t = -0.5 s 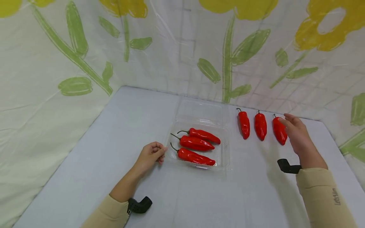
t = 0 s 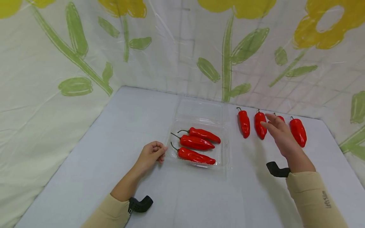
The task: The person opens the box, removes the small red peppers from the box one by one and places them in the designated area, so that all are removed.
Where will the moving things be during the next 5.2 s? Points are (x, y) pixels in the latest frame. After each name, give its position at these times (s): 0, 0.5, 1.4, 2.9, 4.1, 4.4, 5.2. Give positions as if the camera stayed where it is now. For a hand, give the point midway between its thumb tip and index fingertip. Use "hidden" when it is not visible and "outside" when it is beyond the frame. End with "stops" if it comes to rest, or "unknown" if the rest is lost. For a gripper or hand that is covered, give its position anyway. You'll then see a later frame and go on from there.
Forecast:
right hand: (261, 117) (246, 120) (220, 127) (196, 127) (188, 143) stops

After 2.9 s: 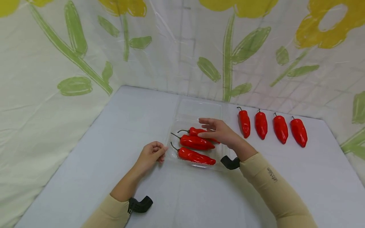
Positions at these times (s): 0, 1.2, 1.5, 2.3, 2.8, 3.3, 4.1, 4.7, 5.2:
red pepper: (196, 142) (196, 145) (196, 146) (196, 145) (193, 139) (193, 137) (197, 132) (208, 129) (225, 133)
right hand: (196, 127) (188, 143) (190, 145) (188, 144) (185, 138) (186, 136) (191, 129) (204, 125) (221, 129)

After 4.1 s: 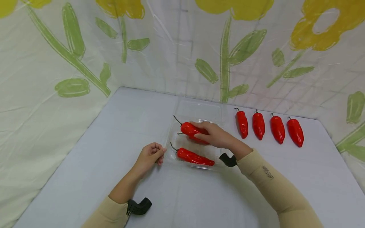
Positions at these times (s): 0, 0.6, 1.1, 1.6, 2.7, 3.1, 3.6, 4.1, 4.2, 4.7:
red pepper: (195, 133) (206, 129) (223, 133) (238, 139) (255, 157) (256, 161) (253, 164) (252, 163) (251, 163) (249, 162)
right hand: (190, 130) (203, 126) (219, 129) (235, 133) (252, 150) (253, 155) (250, 158) stops

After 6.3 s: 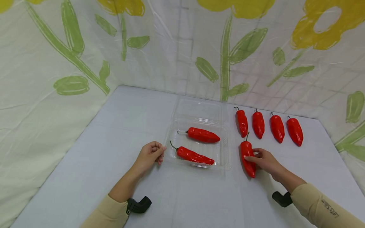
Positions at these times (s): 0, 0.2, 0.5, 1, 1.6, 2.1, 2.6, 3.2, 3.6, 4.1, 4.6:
right hand: (247, 155) (248, 155) (248, 155) (248, 155) (249, 153) (251, 149) (248, 144) (237, 133) (222, 127) (209, 124) (200, 123)

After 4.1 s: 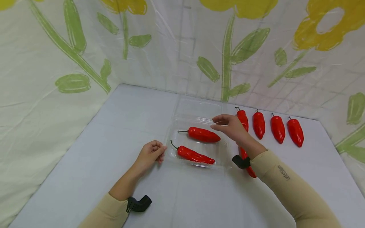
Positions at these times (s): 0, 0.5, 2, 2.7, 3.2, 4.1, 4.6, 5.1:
red pepper: (204, 134) (204, 134) (202, 137) (199, 137) (199, 135) (204, 135) (213, 133) (228, 136)
right hand: (210, 123) (201, 123) (192, 136) (189, 135) (187, 134) (194, 130) (205, 127) (221, 129)

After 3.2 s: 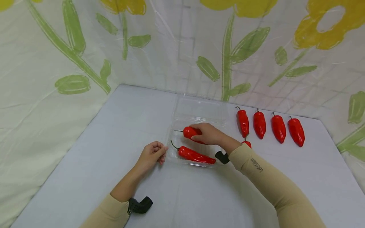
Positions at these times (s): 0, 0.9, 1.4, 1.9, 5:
red pepper: (199, 136) (204, 135) (213, 133) (228, 136) (270, 161)
right hand: (187, 134) (195, 130) (205, 127) (222, 129) (268, 153)

